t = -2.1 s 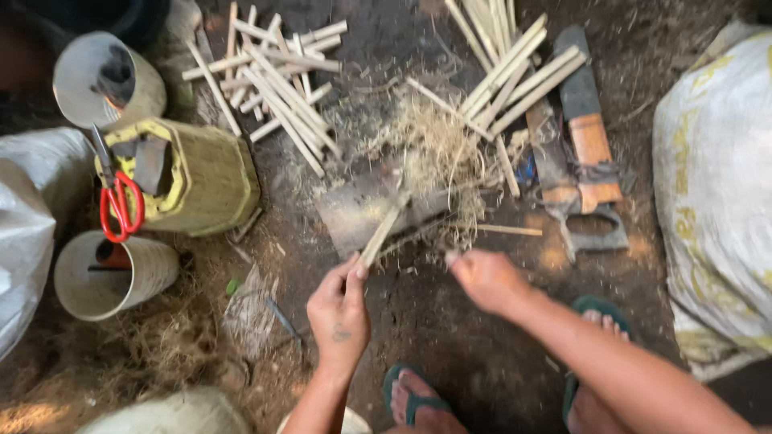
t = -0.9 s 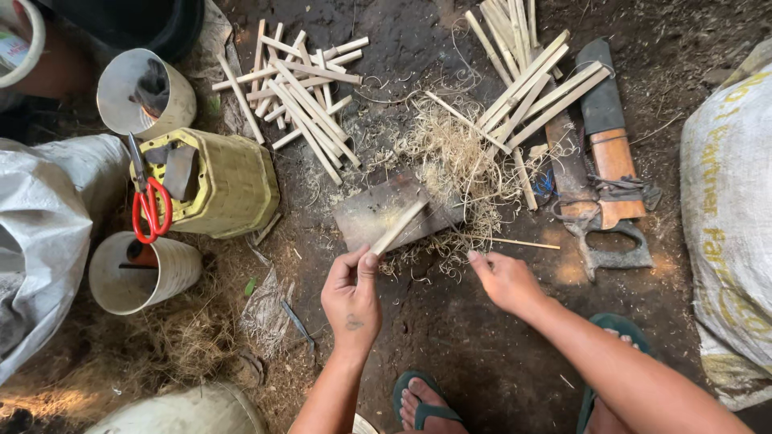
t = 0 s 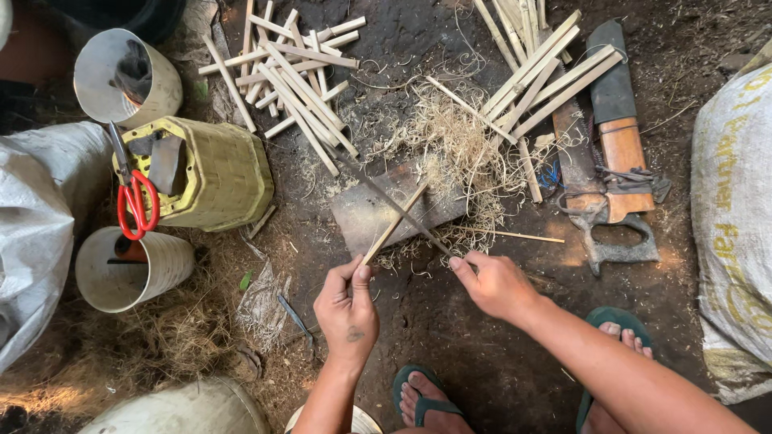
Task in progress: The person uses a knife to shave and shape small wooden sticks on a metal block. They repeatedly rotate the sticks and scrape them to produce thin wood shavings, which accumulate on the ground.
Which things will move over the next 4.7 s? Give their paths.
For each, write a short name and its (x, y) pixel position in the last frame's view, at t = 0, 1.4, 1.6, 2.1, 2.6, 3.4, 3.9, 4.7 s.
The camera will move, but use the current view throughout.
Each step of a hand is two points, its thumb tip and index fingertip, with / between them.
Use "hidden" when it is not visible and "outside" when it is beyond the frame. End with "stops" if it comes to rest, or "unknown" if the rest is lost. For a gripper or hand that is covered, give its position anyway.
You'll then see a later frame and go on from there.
pale wooden stick: (392, 225) (400, 234) (397, 238) (392, 238) (391, 236) (395, 244) (396, 235) (404, 234)
long dark-bladed knife: (413, 221) (377, 250) (447, 206) (436, 207) (396, 221) (436, 212) (441, 201) (382, 236)
left hand: (363, 265)/(363, 261) (380, 277)/(378, 271) (381, 279)/(375, 272) (371, 279)/(367, 273) (363, 279)/(361, 273) (381, 286)/(379, 277) (376, 284)/(376, 272) (387, 287)/(387, 273)
right hand: (450, 257)/(462, 271) (446, 287)/(458, 291) (466, 241)/(482, 257) (452, 247)/(465, 261) (454, 249)/(471, 266) (460, 242)/(476, 261) (464, 239)/(477, 252) (449, 271)/(463, 278)

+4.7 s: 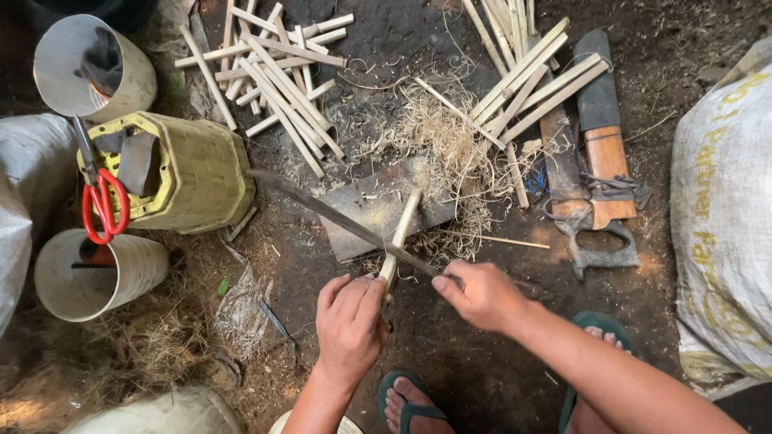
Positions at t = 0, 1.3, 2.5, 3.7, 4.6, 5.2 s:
long dark-bladed knife: (374, 239) (395, 230) (341, 259) (398, 228) (369, 248) (405, 240)
left hand: (381, 294)/(382, 280) (361, 291)/(363, 280) (368, 280)/(359, 272) (370, 280)/(361, 269) (367, 282)/(367, 269) (364, 288)/(372, 272)
right hand: (443, 275)/(456, 281) (444, 266)/(458, 277) (416, 302)/(427, 304) (446, 266)/(459, 280) (437, 281)/(448, 292) (443, 273)/(457, 283)

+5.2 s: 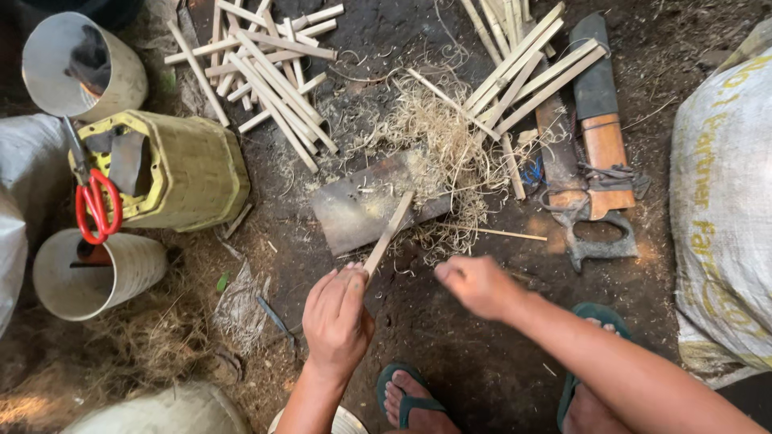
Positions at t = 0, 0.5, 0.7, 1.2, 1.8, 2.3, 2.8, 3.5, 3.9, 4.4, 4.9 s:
pale wooden stick: (385, 237) (386, 243) (383, 241) (379, 246) (383, 244) (376, 241) (376, 242) (373, 235) (375, 238) (360, 243) (410, 253)
long dark-bladed knife: (398, 237) (413, 225) (423, 213) (409, 201) (386, 234) (394, 219) (415, 203) (366, 247) (381, 237) (424, 174) (379, 197)
left hand: (354, 288)/(362, 272) (353, 291)/(362, 272) (355, 290)/(360, 271) (355, 291)/(355, 273) (357, 287)/(351, 274) (360, 284)/(352, 286) (362, 282)/(355, 288) (344, 279)/(351, 299) (336, 282)/(349, 298) (312, 295)/(317, 320) (374, 302)/(372, 332)
right hand: (437, 270)/(452, 281) (447, 255)/(460, 270) (452, 249)/(460, 264) (445, 247)/(463, 263) (436, 273)/(446, 281) (441, 265)/(453, 273) (447, 248)/(462, 263) (431, 286)/(452, 287) (437, 276)/(457, 284) (450, 230)/(476, 229) (422, 226)/(408, 222)

